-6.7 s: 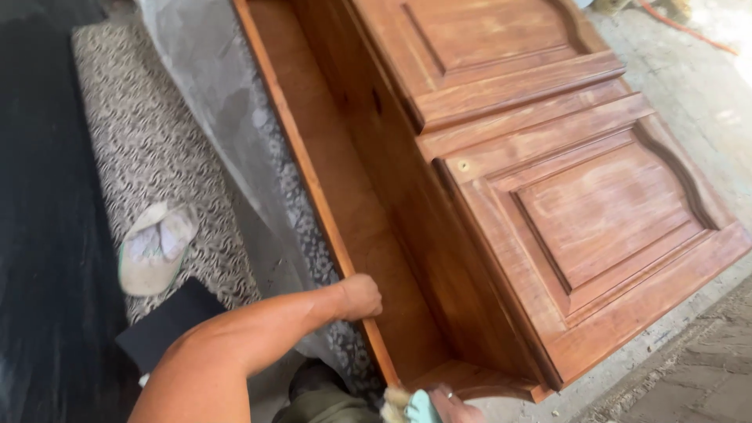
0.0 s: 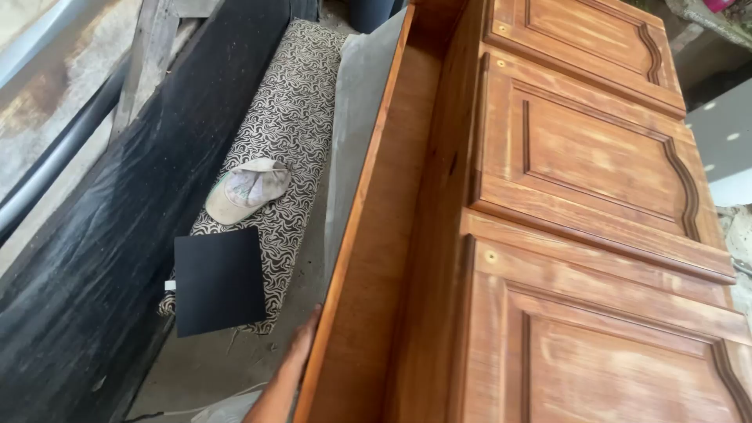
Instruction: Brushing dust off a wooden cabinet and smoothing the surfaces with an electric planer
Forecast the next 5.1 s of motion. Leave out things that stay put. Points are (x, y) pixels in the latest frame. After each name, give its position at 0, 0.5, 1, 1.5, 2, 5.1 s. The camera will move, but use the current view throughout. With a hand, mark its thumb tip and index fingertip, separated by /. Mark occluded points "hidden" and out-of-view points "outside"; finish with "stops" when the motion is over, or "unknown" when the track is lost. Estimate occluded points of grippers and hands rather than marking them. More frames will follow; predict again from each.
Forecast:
wooden cabinet with panel doors: (552, 200) (533, 207) (520, 210) (527, 223) (565, 61) (565, 61)
mint green hand brush: hidden hidden outside outside outside (607, 76)
left hand: (321, 307)/(330, 334) (358, 317)/(327, 294) (348, 375)/(328, 336) (341, 396)/(332, 352) (312, 348)/(293, 313) (647, 137)/(621, 109)

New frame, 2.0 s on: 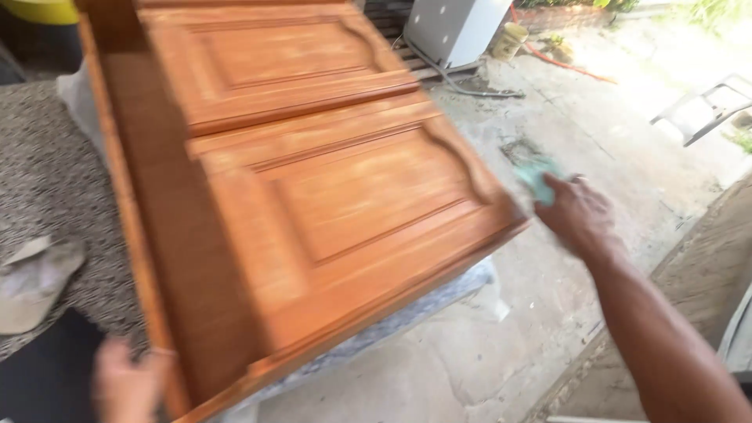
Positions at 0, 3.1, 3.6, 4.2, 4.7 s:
mint green hand brush: (536, 179) (283, 2) outside outside outside
left hand: (167, 353)/(129, 342) (318, 29)/(283, 16) (311, 19)/(273, 9) (299, 12)/(273, 14) outside
right hand: (506, 197)/(523, 175) outside outside outside outside

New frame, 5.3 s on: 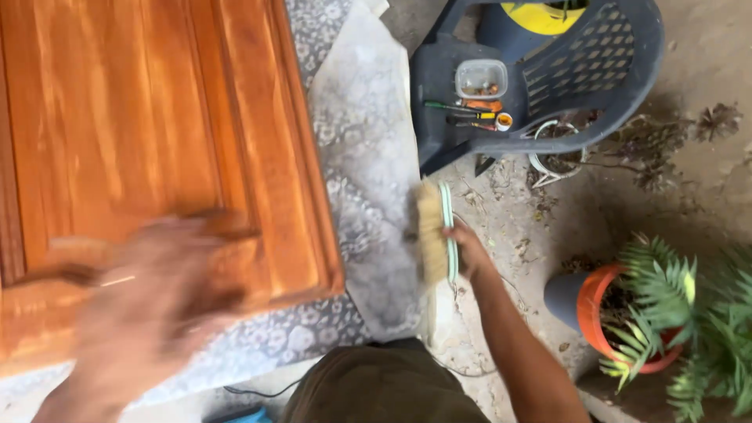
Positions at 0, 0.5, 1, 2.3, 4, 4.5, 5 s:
wooden cabinet with panel doors: (141, 147) (159, 177) (141, 120) (189, 158) stops
mint green hand brush: (438, 233) (427, 231) (418, 235) (403, 84) (406, 61) (385, 84) (426, 75)
translucent white cover sheet: (370, 176) (370, 176) (382, 160) (382, 210) (376, 195) (363, 209) (352, 197)
left hand: (232, 312)/(208, 241) (321, 279)/(327, 281) (326, 241)/(303, 225) (410, 301)/(415, 290) (439, 359)/(430, 329) unknown
right hand: (439, 232)/(433, 217) (417, 225)/(427, 206) (414, 241)/(427, 217) (399, 76)/(394, 76) (398, 58)/(383, 54) (370, 79)/(378, 74) (426, 77)/(423, 65)

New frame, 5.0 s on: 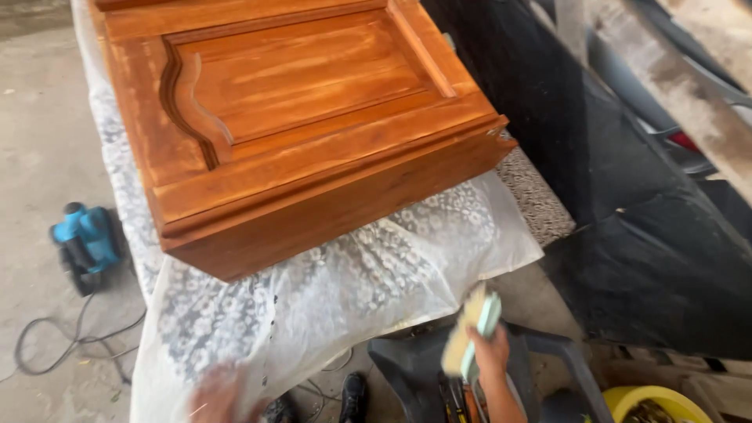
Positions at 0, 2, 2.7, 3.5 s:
translucent white cover sheet: (335, 288) (335, 288) (232, 216) (298, 291)
left hand: (275, 401)/(261, 362) outside outside (42, 294)/(51, 288)
right hand: (470, 331)/(482, 326) outside/(288, 414) (111, 359)/(128, 344) (87, 257)/(110, 256)

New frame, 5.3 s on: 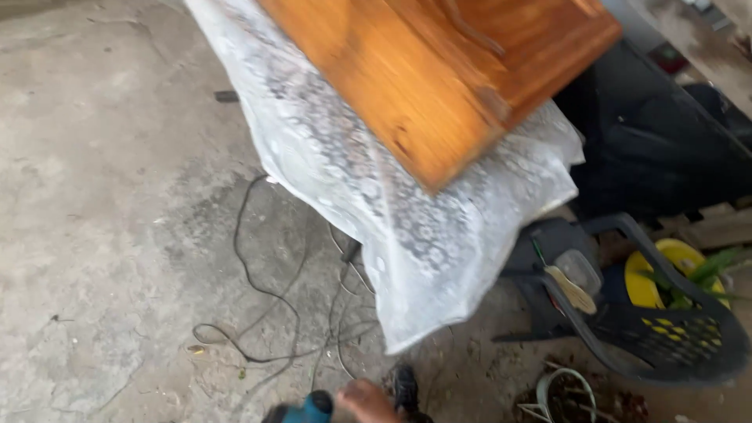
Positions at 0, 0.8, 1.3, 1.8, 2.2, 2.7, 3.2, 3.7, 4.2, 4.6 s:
blue and black electric planer: (303, 410) (563, 305) (613, 188) (597, 145) (572, 132) (550, 135) (549, 130) (548, 146) (562, 126) (576, 112)
right hand: (345, 392)/(345, 396) (582, 304)/(572, 293) (687, 168)/(686, 162) (658, 95)/(664, 71) (625, 82)/(632, 60) (584, 84)/(591, 62) (586, 80)/(590, 57) (582, 98)/(587, 77) (602, 77)/(608, 55) (618, 64)/(623, 44)

